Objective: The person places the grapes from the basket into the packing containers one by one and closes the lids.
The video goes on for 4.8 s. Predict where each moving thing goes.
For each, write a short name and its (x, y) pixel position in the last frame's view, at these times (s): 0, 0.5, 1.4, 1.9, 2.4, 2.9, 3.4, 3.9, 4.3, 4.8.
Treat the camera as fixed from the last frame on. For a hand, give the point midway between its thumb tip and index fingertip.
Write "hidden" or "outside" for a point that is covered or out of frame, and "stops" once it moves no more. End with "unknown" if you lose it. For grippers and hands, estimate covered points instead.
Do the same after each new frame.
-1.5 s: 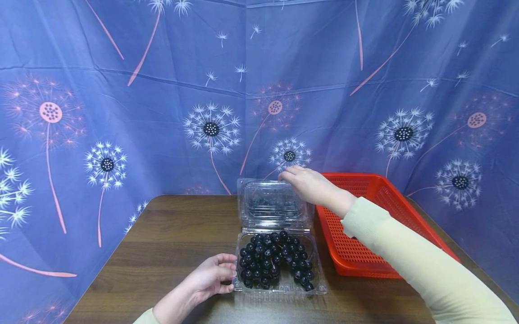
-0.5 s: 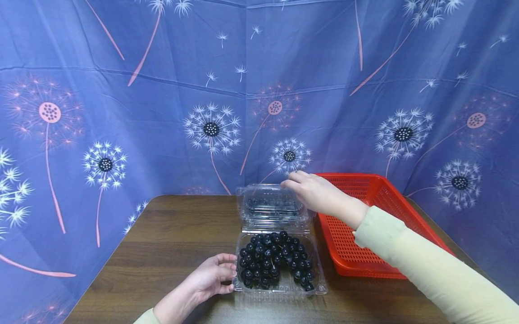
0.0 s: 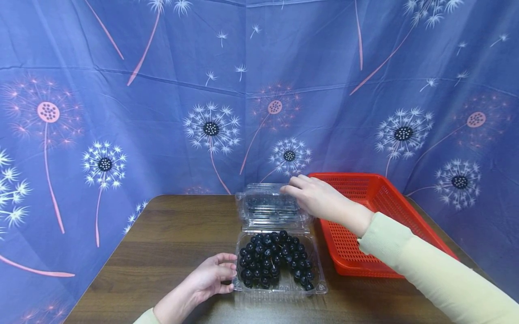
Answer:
clear plastic clamshell container: (277, 247) (277, 247) (276, 250) (277, 251) (277, 253) (277, 255) stops
right hand: (296, 194) (294, 200) (298, 210) (299, 220) (296, 231) (297, 240) (296, 252) (297, 264) (298, 274) (296, 283)

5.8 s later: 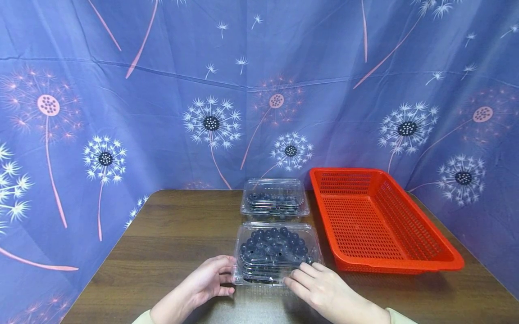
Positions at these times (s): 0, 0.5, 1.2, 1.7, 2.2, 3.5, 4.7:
left hand: (239, 265) (240, 269) (241, 275) stops
right hand: (296, 286) (297, 288) (298, 289) (298, 289) (304, 284) (339, 285) (337, 288)

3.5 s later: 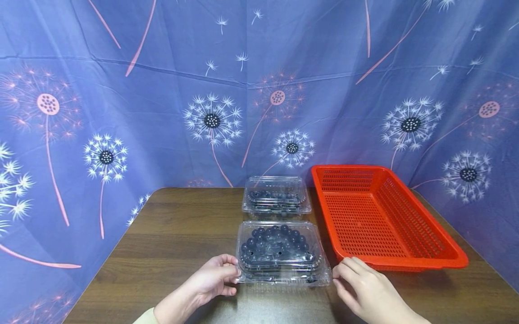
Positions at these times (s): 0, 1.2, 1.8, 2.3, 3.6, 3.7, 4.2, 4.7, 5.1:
right hand: (341, 284) (340, 286) (335, 275) (333, 274) (330, 277) stops

